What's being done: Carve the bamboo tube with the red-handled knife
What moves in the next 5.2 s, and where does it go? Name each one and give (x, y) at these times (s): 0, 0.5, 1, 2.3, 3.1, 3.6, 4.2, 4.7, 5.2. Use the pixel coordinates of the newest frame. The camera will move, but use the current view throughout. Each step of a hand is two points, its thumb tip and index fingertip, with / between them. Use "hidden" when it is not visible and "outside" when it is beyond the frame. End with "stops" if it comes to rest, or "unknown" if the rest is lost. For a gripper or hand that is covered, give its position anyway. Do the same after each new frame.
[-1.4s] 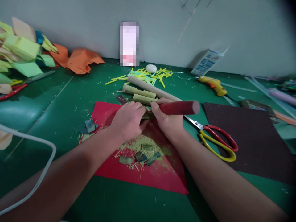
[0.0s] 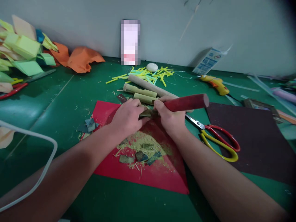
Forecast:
red-handled carving knife: (178, 105) (179, 105) (177, 106) (175, 103) (181, 122) (130, 111) (115, 102) (122, 109) (120, 107)
short green bamboo tube: (146, 113) (146, 113) (146, 114) (146, 114) (149, 112) (148, 110) (139, 117) stops
left hand: (147, 117)/(146, 112) (147, 117)/(145, 113) (147, 118)/(145, 112) (147, 118)/(143, 113) (167, 129)/(162, 105) (140, 111)/(139, 105) (131, 92)/(122, 98) (139, 100)/(132, 102) (135, 103)/(136, 110)
right hand: (156, 102)/(156, 109) (156, 100)/(157, 108) (154, 102)/(155, 109) (155, 100)/(156, 108) (153, 105)/(154, 116) (142, 113)/(143, 107) (142, 121)/(144, 116) (137, 125)/(144, 117) (138, 124)/(142, 117)

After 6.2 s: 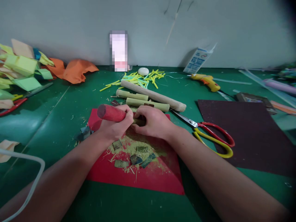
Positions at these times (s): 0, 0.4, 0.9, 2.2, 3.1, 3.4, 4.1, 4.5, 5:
red-handled carving knife: (117, 115) (117, 114) (115, 110) (118, 119) (112, 110) (114, 109) (119, 107) (123, 109) (118, 107)

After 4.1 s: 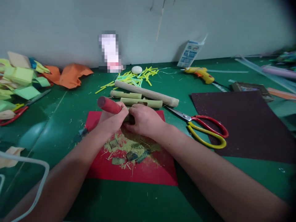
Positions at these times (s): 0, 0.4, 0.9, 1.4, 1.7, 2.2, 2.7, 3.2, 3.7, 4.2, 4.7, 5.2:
red-handled carving knife: (113, 108) (116, 110) (111, 108) (107, 109) (109, 106) (108, 107) (108, 106) (110, 108) (107, 109) (108, 109) (106, 110) (109, 109)

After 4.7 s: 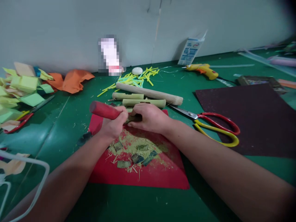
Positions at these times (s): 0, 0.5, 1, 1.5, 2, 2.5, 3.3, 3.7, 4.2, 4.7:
red-handled carving knife: (109, 112) (112, 111) (107, 110) (110, 110) (108, 108) (108, 109) (116, 108) (110, 104) (112, 107) (107, 107)
left hand: (126, 113)/(122, 120) (127, 111)/(124, 118) (125, 113)/(122, 120) (126, 110)/(125, 117) (125, 109)/(124, 116) (125, 109)/(124, 116) (131, 107)/(125, 115) (125, 110)/(121, 117) (127, 107)/(122, 116) (124, 111)/(121, 118)

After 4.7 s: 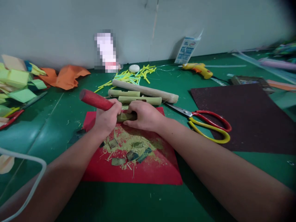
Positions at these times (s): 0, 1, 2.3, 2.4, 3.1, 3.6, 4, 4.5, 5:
red-handled carving knife: (102, 104) (102, 104) (104, 106) (105, 107) (104, 105) (107, 106) (105, 103) (113, 109) (124, 117)
left hand: (119, 108)/(116, 115) (121, 106)/(117, 114) (121, 105)/(117, 115) (122, 105)/(117, 115) (122, 104)/(118, 114) (123, 105)/(119, 115) (122, 105)/(119, 113) (126, 106)/(122, 114) (129, 110)/(122, 117)

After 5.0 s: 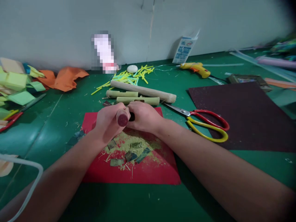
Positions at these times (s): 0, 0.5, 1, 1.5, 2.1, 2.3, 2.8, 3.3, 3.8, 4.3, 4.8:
red-handled carving knife: (122, 118) (103, 99) (105, 101) (103, 109) (102, 106) (104, 107) (113, 106) (97, 106) (105, 104) (103, 109) (106, 105)
short green bamboo tube: (131, 117) (126, 117) stops
left hand: (127, 111)/(121, 118) (122, 98)/(118, 111) (121, 103)/(118, 112) (119, 108)/(114, 117) (118, 107)/(115, 115) (121, 105)/(116, 115) (123, 105)/(119, 113) (117, 107)/(114, 114) (120, 105)/(116, 113) (119, 109)/(115, 116) (121, 105)/(117, 114)

